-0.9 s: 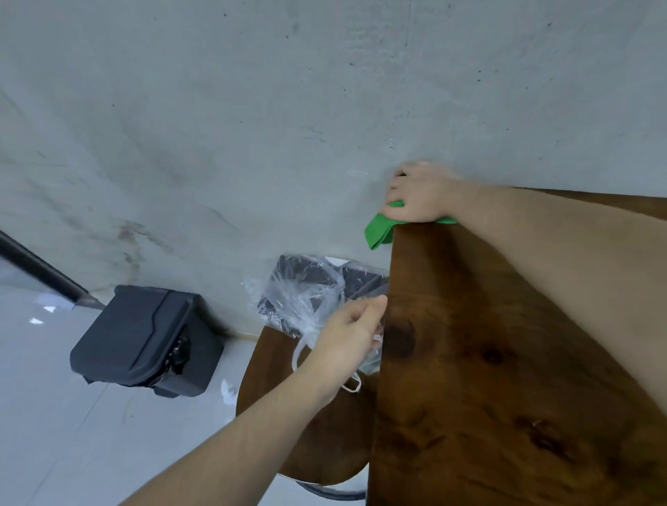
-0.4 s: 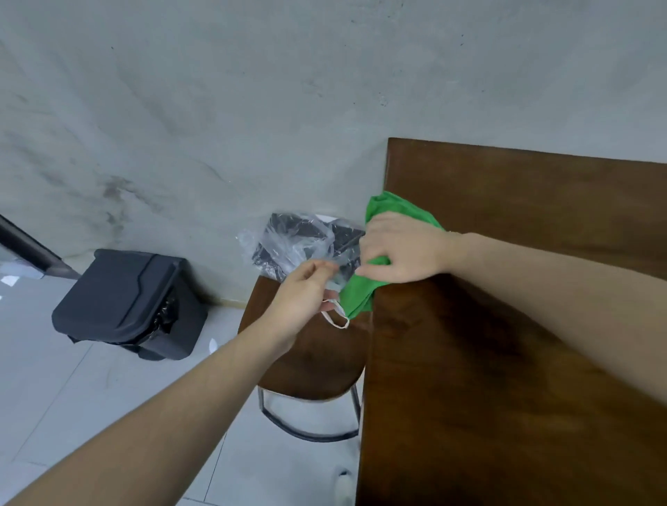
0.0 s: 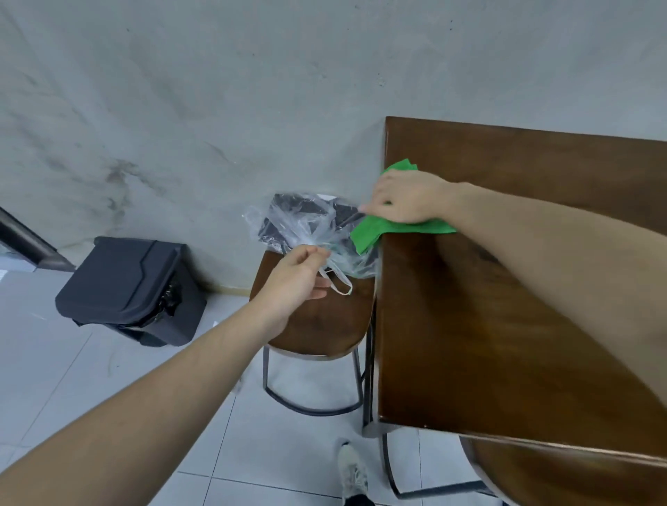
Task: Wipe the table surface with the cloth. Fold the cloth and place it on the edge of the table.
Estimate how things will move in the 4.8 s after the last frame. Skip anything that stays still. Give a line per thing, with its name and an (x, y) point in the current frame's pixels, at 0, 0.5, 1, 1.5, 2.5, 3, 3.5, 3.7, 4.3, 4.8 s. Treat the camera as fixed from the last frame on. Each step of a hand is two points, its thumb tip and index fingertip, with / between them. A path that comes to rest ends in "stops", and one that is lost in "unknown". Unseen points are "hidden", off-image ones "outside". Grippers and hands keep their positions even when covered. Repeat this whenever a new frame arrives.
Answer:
green cleaning cloth: (392, 214) (385, 316) (412, 393) (482, 412) (414, 368) (543, 324) (570, 331) (560, 324) (517, 308) (470, 223)
left hand: (322, 250)/(331, 253) (309, 305)/(316, 304) (349, 332)/(351, 332) (373, 352)/(377, 344) (396, 316)/(400, 317) (527, 273)/(501, 266) (575, 241)/(574, 245) (632, 225)/(582, 232) (518, 206)/(542, 214) (464, 183)/(448, 167)
right hand: (358, 210)/(378, 215) (350, 332)/(377, 330) (417, 433)/(375, 411) (456, 453)/(441, 370) (432, 337)/(471, 320) (615, 310)/(613, 288) (606, 251)/(609, 269) (603, 256)/(557, 252) (553, 288)/(530, 266) (502, 249)/(499, 177)

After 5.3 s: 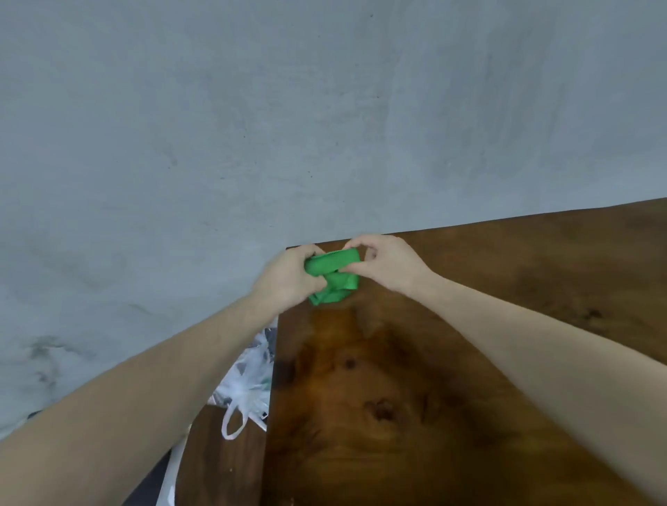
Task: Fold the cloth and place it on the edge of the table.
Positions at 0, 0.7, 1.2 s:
green cleaning cloth: (332, 275) (317, 255) (316, 255)
left hand: (322, 281)/(330, 264) (307, 265)/(307, 256) (291, 264)/(295, 257)
right hand: (341, 267)/(342, 255) (328, 254)/(325, 243) (355, 246)/(345, 245)

